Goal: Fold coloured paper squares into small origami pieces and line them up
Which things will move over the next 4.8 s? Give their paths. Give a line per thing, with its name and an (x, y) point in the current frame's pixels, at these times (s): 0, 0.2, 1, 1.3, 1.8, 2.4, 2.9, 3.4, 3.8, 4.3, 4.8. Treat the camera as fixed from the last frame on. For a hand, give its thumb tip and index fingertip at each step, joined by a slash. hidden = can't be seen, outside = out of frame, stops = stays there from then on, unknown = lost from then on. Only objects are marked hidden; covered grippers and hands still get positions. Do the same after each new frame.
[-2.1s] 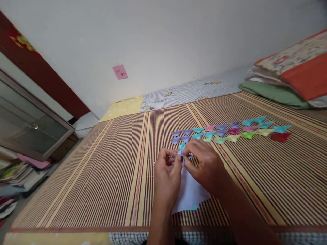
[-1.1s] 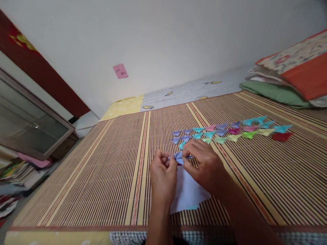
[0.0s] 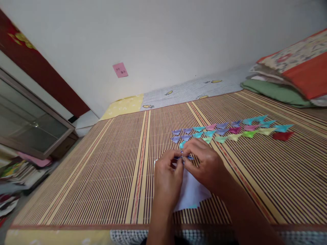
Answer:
small purple origami piece: (182, 157) (183, 157) (185, 156) (186, 157) (187, 157) (186, 157) (189, 156) (189, 155) (188, 155) (185, 157) (182, 159)
left hand: (181, 159)/(188, 156) (180, 159)/(189, 157) (179, 158)/(186, 159) (182, 159)/(188, 159) (184, 160)/(191, 160) (184, 158)/(189, 162) (184, 158)/(191, 160) (183, 157)/(189, 159) (184, 158)/(190, 160) (183, 158)/(186, 159) (180, 157)/(181, 157)
right hand: (187, 155)/(187, 160) (187, 155)/(187, 160) (194, 156)/(189, 155) (192, 156)/(189, 159) (193, 155)/(192, 160) (195, 155)/(190, 159) (199, 154)/(196, 153) (197, 154)/(196, 156) (191, 154)/(188, 157) (188, 153)/(187, 160) (184, 155)/(185, 162)

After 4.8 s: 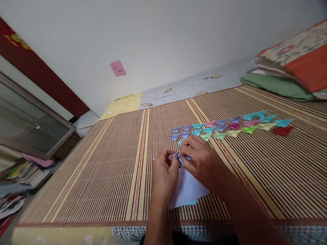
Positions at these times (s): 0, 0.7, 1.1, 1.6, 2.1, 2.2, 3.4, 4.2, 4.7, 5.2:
small purple origami piece: (179, 157) (177, 157) (179, 152) (178, 153) (177, 153) (177, 153) (177, 152) (210, 146) (266, 135) (261, 133)
left hand: (177, 154)/(178, 155) (175, 153)/(175, 156) (186, 153)/(178, 146) (190, 156)/(187, 154) (174, 150)/(174, 154) (172, 149)/(173, 154) (173, 151)/(173, 151) (175, 146)/(171, 148) (178, 147)/(174, 149) (179, 148)/(175, 150)
right hand: (182, 153)/(182, 160) (182, 153)/(183, 160) (185, 150)/(183, 154) (186, 149)/(183, 153) (180, 150)/(181, 158) (180, 151)/(181, 158) (182, 149)/(182, 156) (215, 143)/(216, 147) (260, 131)/(258, 126) (260, 130)/(258, 125)

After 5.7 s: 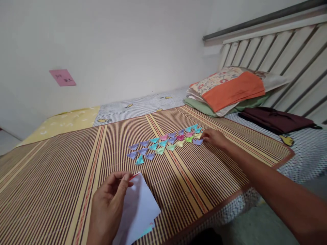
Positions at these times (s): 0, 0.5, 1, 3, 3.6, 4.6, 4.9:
lavender paper square: (137, 207) (137, 207) (137, 207) (137, 207) (137, 207) (129, 183) (119, 182)
left hand: (131, 174)/(129, 176) (131, 175)/(130, 178) (132, 174)/(132, 178) (135, 174)/(134, 179) (114, 175)/(115, 178) (95, 179)/(99, 175) (110, 180)/(118, 173)

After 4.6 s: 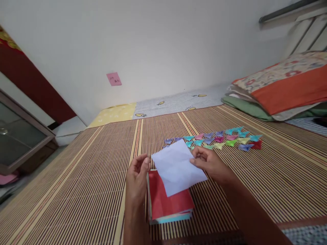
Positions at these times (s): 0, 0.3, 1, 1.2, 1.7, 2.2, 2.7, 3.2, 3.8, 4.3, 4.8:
lavender paper square: (178, 167) (170, 163) (185, 179) (186, 178) (178, 163) (173, 155) (173, 151) (177, 156) (180, 153) (164, 155) (164, 155)
left hand: (149, 157)/(149, 155) (161, 161)/(163, 157) (167, 167)/(167, 166) (181, 174)/(173, 178) (173, 163)/(170, 170) (171, 161)/(172, 164) (173, 160)/(164, 160) (173, 159)/(176, 168) (174, 157)/(175, 166) (166, 156)/(161, 157) (162, 156)/(162, 160)
right hand: (188, 162)/(196, 161) (181, 156)/(187, 155) (185, 160)/(185, 163) (186, 152)/(178, 151) (180, 156)/(186, 163) (181, 157)/(186, 165) (175, 156)/(181, 158) (178, 156)/(179, 151) (182, 154)/(179, 149) (181, 154)/(176, 144) (178, 156)/(177, 144)

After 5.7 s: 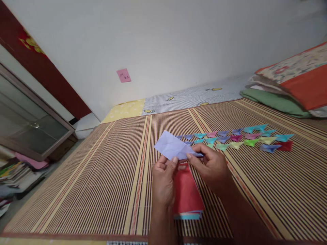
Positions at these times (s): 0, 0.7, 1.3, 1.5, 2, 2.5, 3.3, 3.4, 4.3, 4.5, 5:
lavender paper square: (174, 148) (173, 148) (181, 151) (176, 147) (180, 157) (173, 153) (174, 156) (178, 159) (185, 166) (184, 165) (181, 164)
left hand: (181, 155)/(178, 150) (177, 155)/(174, 151) (179, 157)/(184, 157) (170, 153)/(179, 153) (166, 154)/(174, 152) (170, 155)/(167, 154) (177, 158)/(177, 157) (179, 160)/(179, 160) (185, 166)/(186, 165) (177, 156)/(177, 149) (176, 161)/(175, 153)
right hand: (187, 153)/(189, 159) (185, 154)/(185, 147) (191, 152)/(192, 153) (191, 153)/(190, 144) (190, 157)/(183, 146) (183, 161)/(182, 165) (191, 154)/(190, 151) (194, 152)/(193, 151) (188, 166)/(186, 170) (187, 160)/(187, 165) (190, 154)/(186, 159)

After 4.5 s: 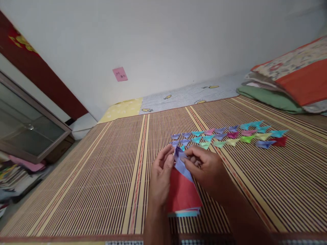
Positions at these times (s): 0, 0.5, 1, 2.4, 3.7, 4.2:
lavender paper square: (181, 163) (178, 162) (179, 156) (180, 155) (181, 165) (179, 165)
left hand: (174, 155)/(174, 147) (173, 160)/(173, 152) (167, 155)/(169, 155) (175, 158)/(177, 149) (181, 159)/(177, 161) (179, 157)/(170, 150)
right hand: (184, 158)/(184, 164) (187, 152)/(183, 157) (192, 149)/(184, 151) (182, 152)/(184, 155) (182, 154)/(188, 162) (180, 156)/(187, 161)

